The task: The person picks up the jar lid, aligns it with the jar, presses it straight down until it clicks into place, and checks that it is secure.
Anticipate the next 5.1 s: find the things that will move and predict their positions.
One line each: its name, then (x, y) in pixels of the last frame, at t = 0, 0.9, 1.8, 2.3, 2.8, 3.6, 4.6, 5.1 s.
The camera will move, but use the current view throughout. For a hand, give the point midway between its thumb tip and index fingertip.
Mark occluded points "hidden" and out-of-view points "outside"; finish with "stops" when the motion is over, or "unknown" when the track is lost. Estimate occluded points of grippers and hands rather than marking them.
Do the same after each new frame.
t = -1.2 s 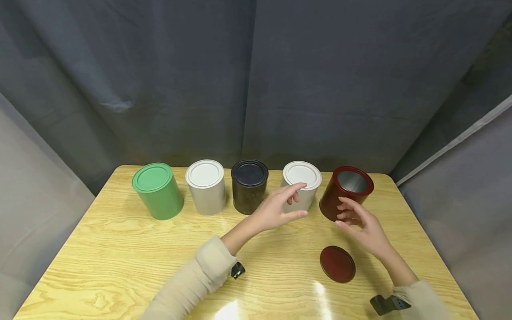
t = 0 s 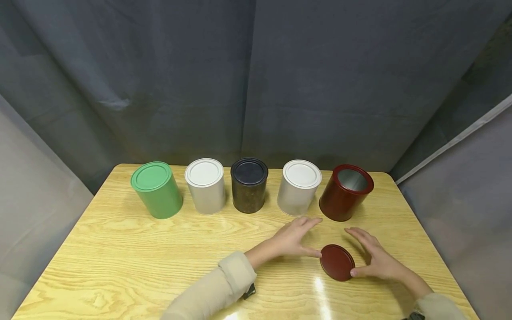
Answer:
dark red round jar lid: (338, 262) (338, 262) (337, 263) (338, 262) (340, 259) (345, 248) (356, 232) (360, 221)
left hand: (327, 235) (331, 249) (334, 256) (334, 254) (336, 251) (340, 241) (345, 224) (350, 215)
right hand: (352, 247) (349, 257) (347, 259) (348, 258) (350, 256) (356, 246) (366, 231) (371, 221)

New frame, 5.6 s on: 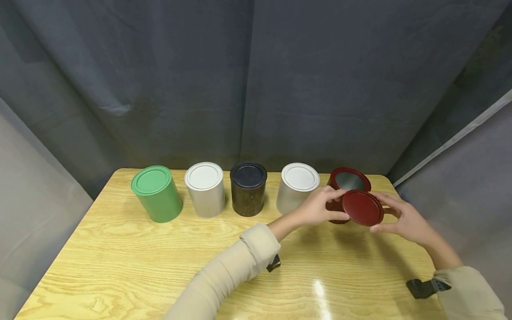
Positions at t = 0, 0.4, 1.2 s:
dark red round jar lid: (362, 208) (362, 196) (362, 182)
left hand: (353, 203) (353, 195) (355, 180)
right hand: (372, 209) (372, 198) (372, 183)

